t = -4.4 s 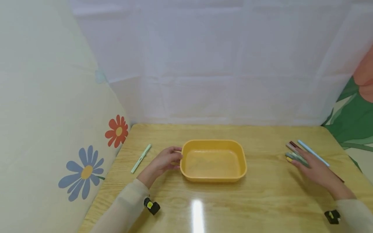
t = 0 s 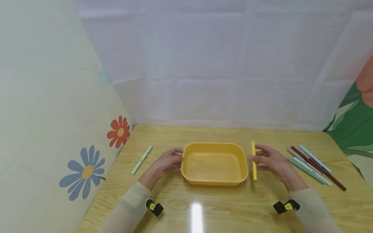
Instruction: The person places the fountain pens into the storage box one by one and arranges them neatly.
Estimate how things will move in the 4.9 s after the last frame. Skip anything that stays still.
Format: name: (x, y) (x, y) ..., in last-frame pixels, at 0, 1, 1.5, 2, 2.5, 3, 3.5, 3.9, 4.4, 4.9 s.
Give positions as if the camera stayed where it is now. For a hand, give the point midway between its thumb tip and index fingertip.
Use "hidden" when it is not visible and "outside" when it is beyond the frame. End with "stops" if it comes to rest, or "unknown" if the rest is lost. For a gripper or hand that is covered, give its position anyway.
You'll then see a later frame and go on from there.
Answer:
yellow fountain pen: (254, 161) (235, 159) (227, 160) (218, 161) (210, 162) (205, 162) (200, 163) (197, 164) stops
right hand: (239, 150) (221, 149) (213, 150) (204, 152) (197, 153) (192, 155) (186, 157) (184, 159) stops

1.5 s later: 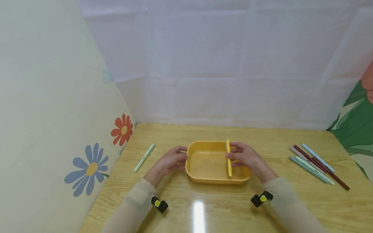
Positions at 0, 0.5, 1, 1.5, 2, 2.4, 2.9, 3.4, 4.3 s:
yellow fountain pen: (229, 159) (220, 160) (213, 160) (207, 160) (202, 161) (199, 162) stops
right hand: (215, 148) (206, 150) (199, 151) (194, 153) (189, 155) (186, 157) (185, 158) (185, 159) (189, 159)

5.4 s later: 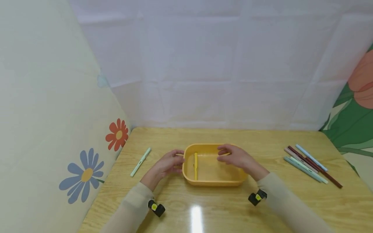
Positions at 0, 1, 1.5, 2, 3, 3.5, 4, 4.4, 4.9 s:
right hand: (205, 152) (241, 151) (256, 154) (269, 158) (282, 164) (284, 166) (284, 166) (282, 167) (280, 164)

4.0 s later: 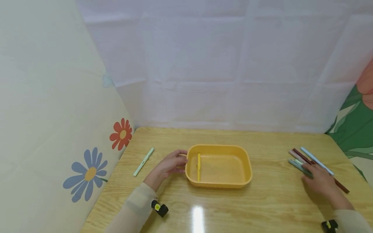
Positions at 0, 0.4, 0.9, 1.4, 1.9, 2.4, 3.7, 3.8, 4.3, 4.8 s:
gray-blue fountain pen: (308, 173) (304, 174) (301, 173) (295, 171) (290, 170) (282, 170) (258, 165) (257, 164) (250, 161) (243, 160)
right hand: (289, 169) (286, 170) (285, 167) (280, 163) (273, 161) (265, 160) (244, 155) (242, 154) (236, 152) (229, 151)

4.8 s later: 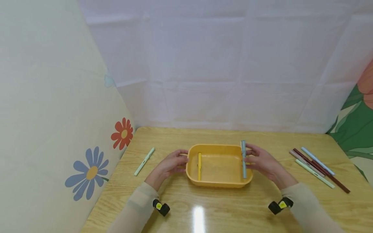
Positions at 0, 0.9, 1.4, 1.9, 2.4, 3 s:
gray-blue fountain pen: (244, 159) (232, 161) (227, 163) (221, 163) (215, 164) (210, 164)
right hand: (230, 150) (219, 152) (214, 154) (209, 156) (203, 157) (198, 158)

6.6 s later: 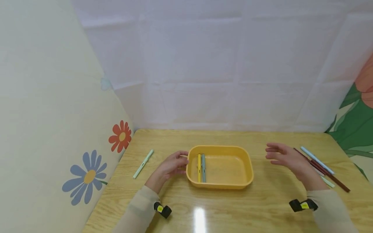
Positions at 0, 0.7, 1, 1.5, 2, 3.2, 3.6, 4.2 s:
pale green fountain pen: (316, 174) (316, 174) (316, 174) (316, 174) (316, 174) hidden hidden (302, 166)
right hand: (252, 148) (276, 153) (284, 156) (296, 159) (298, 161) unknown

